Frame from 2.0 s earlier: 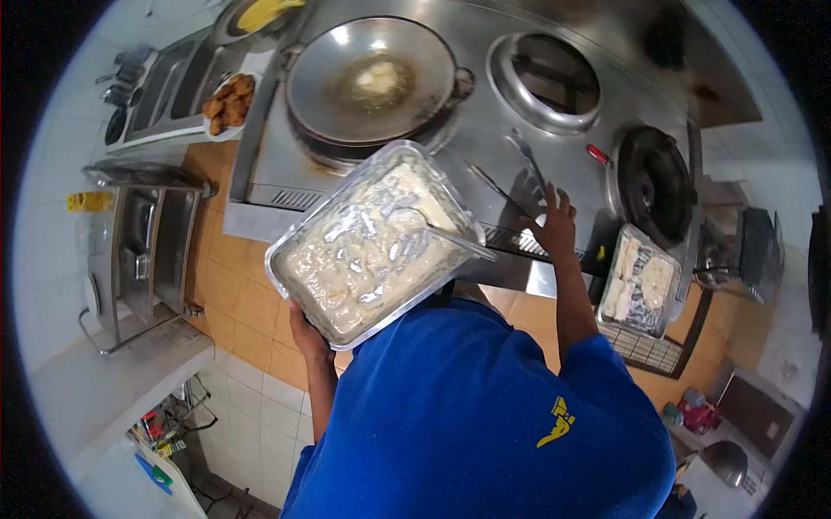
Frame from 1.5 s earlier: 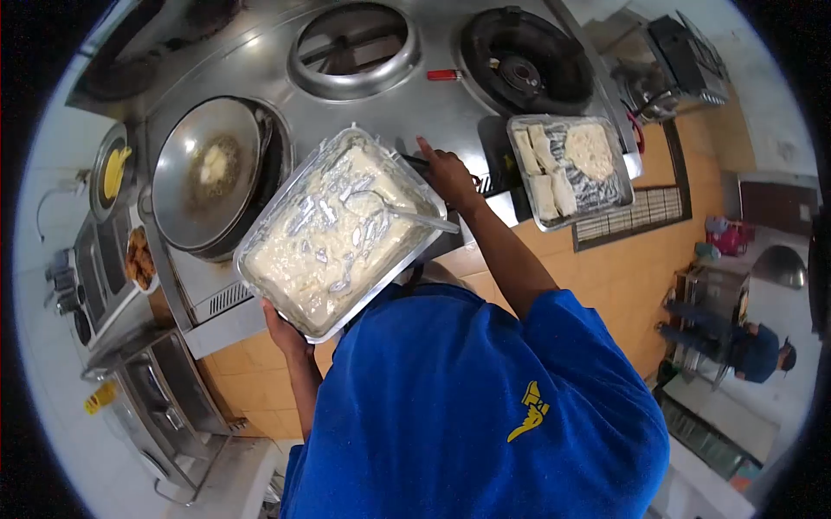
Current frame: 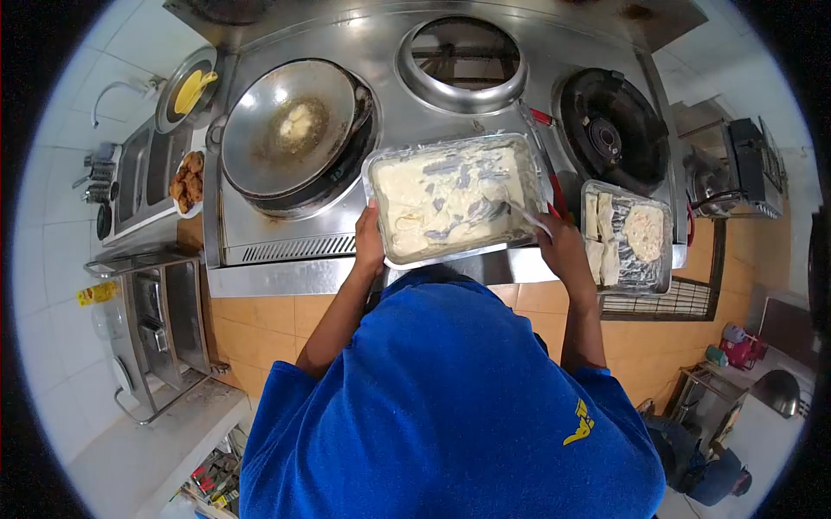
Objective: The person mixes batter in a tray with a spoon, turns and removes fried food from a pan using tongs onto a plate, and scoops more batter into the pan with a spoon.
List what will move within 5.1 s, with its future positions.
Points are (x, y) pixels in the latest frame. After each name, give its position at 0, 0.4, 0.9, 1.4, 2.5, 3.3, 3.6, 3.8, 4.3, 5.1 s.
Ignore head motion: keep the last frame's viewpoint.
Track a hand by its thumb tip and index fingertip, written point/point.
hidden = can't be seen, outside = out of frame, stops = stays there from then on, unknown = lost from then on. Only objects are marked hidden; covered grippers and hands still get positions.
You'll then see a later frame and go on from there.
large metal tray of batter: (454, 199) (463, 199) (459, 208) (469, 207) (480, 200) (480, 198) (478, 202) (478, 200) stops
metal spoon: (517, 211) (478, 232) (456, 204) (463, 223) (467, 189) (543, 220) (510, 244) (498, 241) (475, 232) (476, 241)
left hand: (370, 201)/(387, 200) (374, 199)/(391, 197) (373, 204)/(392, 204) (378, 205)/(394, 202) (388, 196)/(409, 197) (385, 206)/(402, 202) stops
right hand: (540, 229)/(540, 214) (530, 246)/(513, 232) (492, 219)/(467, 203) (509, 238)/(478, 223) (499, 213)/(476, 184) (593, 248)/(577, 230) (539, 252)/(530, 245) (538, 247)/(524, 237) (518, 254)/(502, 238) (524, 271)/(497, 247)

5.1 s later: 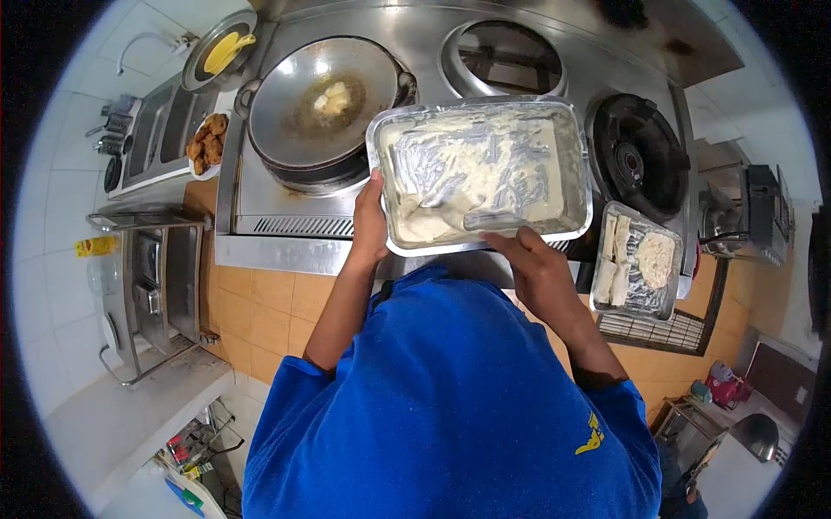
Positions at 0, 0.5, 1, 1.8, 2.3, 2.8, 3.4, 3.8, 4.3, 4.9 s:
large metal tray of batter: (478, 174) (482, 175) (481, 175) (416, 212) (426, 215) (518, 190) stops
metal spoon: (467, 224) (449, 204) (503, 196) (528, 232) stops
red-handled metal tongs: hidden hidden hidden (570, 165) (564, 163) (659, 206) (546, 201) (460, 168) (393, 139) (331, 179)
left hand: (374, 172)/(401, 170) (378, 168)/(403, 165) (378, 172)/(404, 168) (308, 244)/(327, 229) (329, 251)/(349, 240) (443, 176)/(457, 181) (450, 175)/(456, 179) (368, 232)/(376, 224) (247, 299)/(251, 291) (226, 281)/(233, 276)
right hand: (514, 266)/(489, 235) (491, 240)/(468, 216) (550, 238)/(540, 214) (572, 211)/(589, 186) (577, 199)/(586, 187) (623, 250)/(625, 242) (546, 281)/(557, 255) (487, 246)/(488, 223) (421, 214)/(429, 195) (343, 222)/(363, 221)

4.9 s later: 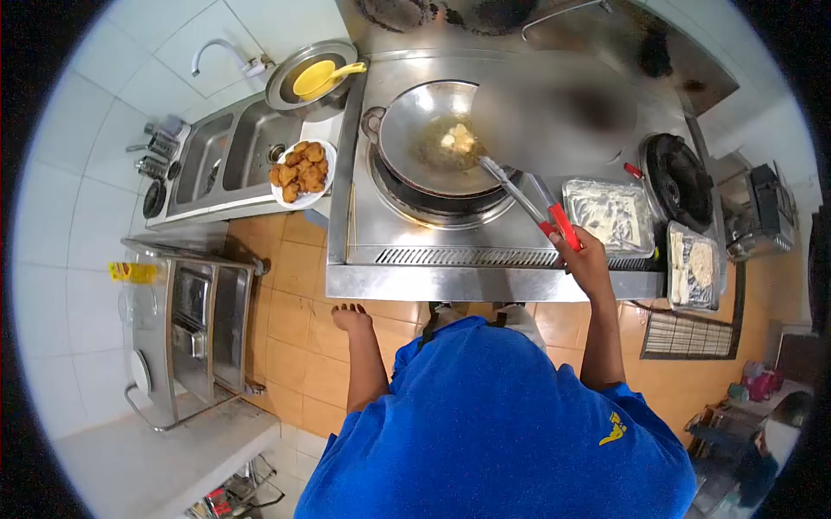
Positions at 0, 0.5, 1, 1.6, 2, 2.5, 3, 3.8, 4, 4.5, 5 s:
red-handled metal tongs: (532, 202) (479, 165) (469, 164) (487, 153) (476, 149) (480, 146) (484, 146) (486, 148) (516, 140) (506, 153) (497, 125)
left hand: (332, 307)/(337, 302) (319, 290)/(325, 289) (318, 292)/(326, 295) (318, 290)/(324, 291) (317, 292)/(322, 293) (315, 293)/(321, 295) (315, 293)/(323, 295) (316, 292)/(321, 293) stops
right hand: (553, 236)/(555, 236) (505, 196)/(520, 195) (497, 195)/(508, 194) (508, 182)/(517, 196) (493, 181)/(505, 191) (497, 177)/(502, 194) (500, 176)/(506, 196) (505, 179)/(514, 198) (536, 170)/(551, 183) (542, 168)/(562, 180) (526, 145)/(544, 153)

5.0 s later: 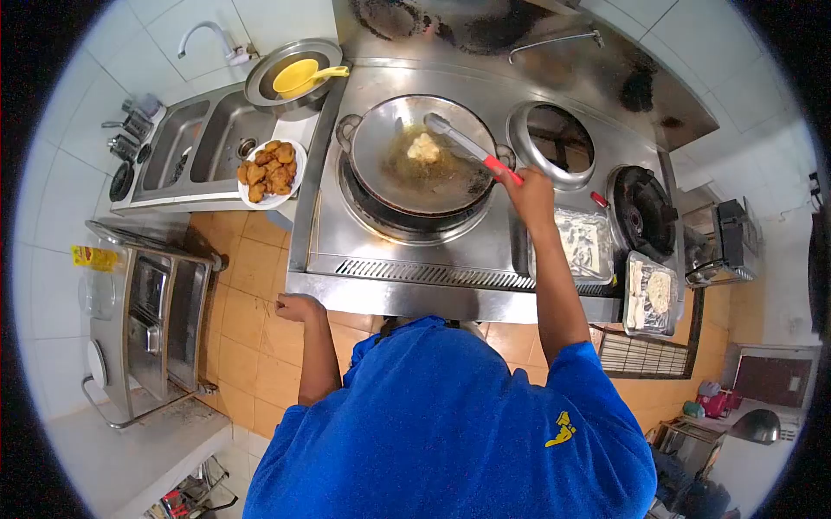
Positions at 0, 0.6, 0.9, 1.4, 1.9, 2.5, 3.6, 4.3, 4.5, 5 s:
red-handled metal tongs: (473, 149) (461, 158) (467, 160) (461, 164) (467, 163) (469, 156) (454, 132) (456, 151) (501, 176) (519, 157)
right hand: (499, 172)/(515, 181) (494, 177)/(503, 190) (505, 185)/(517, 201) (494, 179)/(505, 207) (498, 180)/(510, 194) (505, 182)/(515, 197) (486, 157)/(499, 173) (493, 165)/(506, 188) (537, 205)/(525, 231) (523, 233)/(524, 222)

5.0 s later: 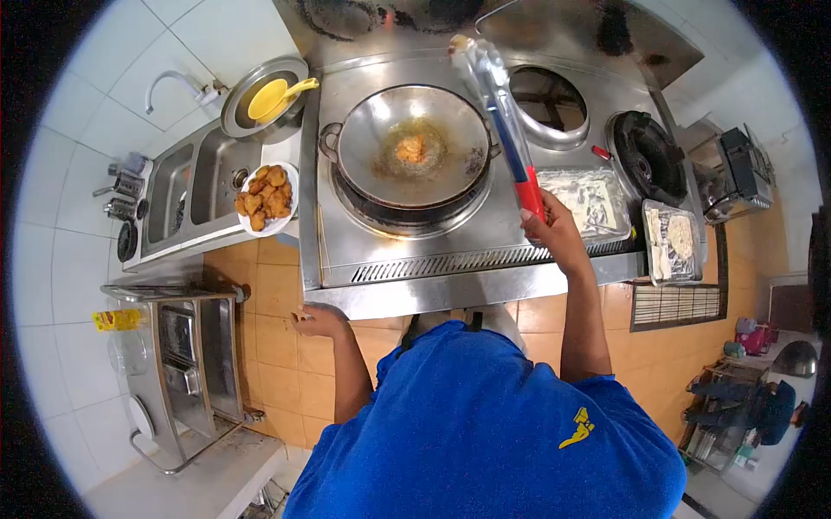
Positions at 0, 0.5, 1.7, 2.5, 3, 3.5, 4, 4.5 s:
red-handled metal tongs: (504, 130) (470, 153) (445, 154) (493, 140) (494, 150) (471, 147) (462, 137) (465, 129)
left hand: (300, 307)/(294, 315) (301, 307)/(301, 326) (298, 306)/(296, 330) stops
right hand: (525, 208)/(524, 195) (504, 183)/(511, 193) (485, 170)/(495, 184) (527, 188)/(528, 169) (528, 183)/(542, 185) (508, 165)/(532, 175) (503, 154)/(519, 160) (511, 148)/(529, 158)

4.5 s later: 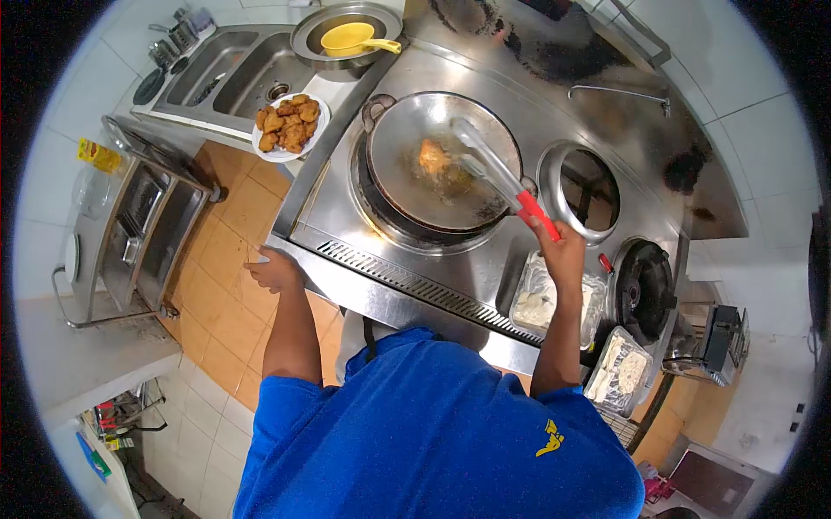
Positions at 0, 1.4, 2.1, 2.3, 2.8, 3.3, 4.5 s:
red-handled metal tongs: (505, 179) (497, 184) (495, 189) (485, 172) (496, 189) (490, 167) (566, 156)
right hand: (534, 221)/(544, 239) (529, 214)/(539, 230) (522, 216)/(535, 235) (516, 200)/(530, 219) (526, 209)/(537, 226) (523, 198)/(532, 210) (579, 232)/(586, 221)

